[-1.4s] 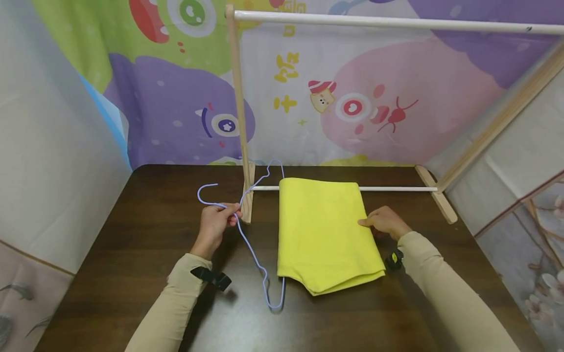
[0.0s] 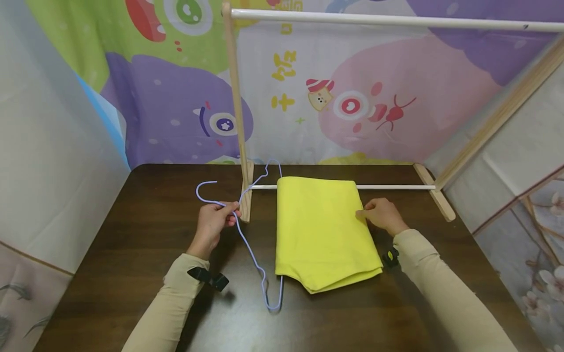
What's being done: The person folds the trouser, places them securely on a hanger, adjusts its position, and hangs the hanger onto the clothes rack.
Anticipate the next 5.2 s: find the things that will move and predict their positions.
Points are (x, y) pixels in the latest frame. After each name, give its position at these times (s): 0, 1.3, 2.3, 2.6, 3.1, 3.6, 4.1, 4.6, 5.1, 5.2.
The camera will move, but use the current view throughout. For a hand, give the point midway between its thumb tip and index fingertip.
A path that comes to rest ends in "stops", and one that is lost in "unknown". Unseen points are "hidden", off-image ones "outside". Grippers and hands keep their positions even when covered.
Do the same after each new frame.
yellow trousers: (323, 233) (323, 233) (323, 233) (323, 233) (323, 233) (323, 233) (323, 233) (327, 226) (306, 243) (309, 240)
light purple wire hanger: (246, 230) (253, 228) (257, 224) (258, 223) (260, 221) (261, 222) (261, 220) (265, 213) (277, 193) (285, 188)
left hand: (238, 204) (244, 200) (251, 198) (252, 196) (250, 193) (257, 191) (264, 181) (268, 173) (278, 139) (280, 130)
right hand: (353, 210) (289, 206) (251, 228) (250, 230) (252, 229) (252, 229) (252, 224) (255, 220) (265, 191) (271, 182)

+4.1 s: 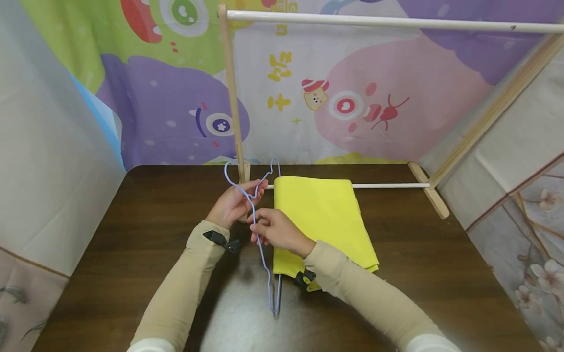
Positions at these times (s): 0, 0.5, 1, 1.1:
yellow trousers: (322, 227) (323, 222) (303, 238) (306, 234)
light purple wire hanger: (258, 220) (262, 213) (274, 192) (282, 187)
left hand: (260, 181) (265, 172) (274, 139) (276, 130)
right hand: (249, 223) (252, 220) (262, 190) (267, 181)

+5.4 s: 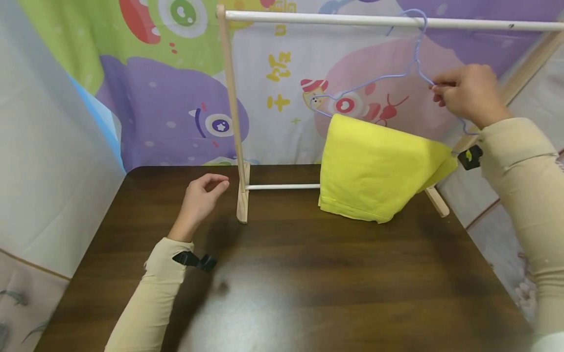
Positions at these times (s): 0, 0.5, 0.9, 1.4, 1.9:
light purple wire hanger: (411, 96) (422, 98) stops
left hand: (228, 180) (221, 189) stops
right hand: (423, 90) (434, 95) (434, 92) (436, 97) unknown

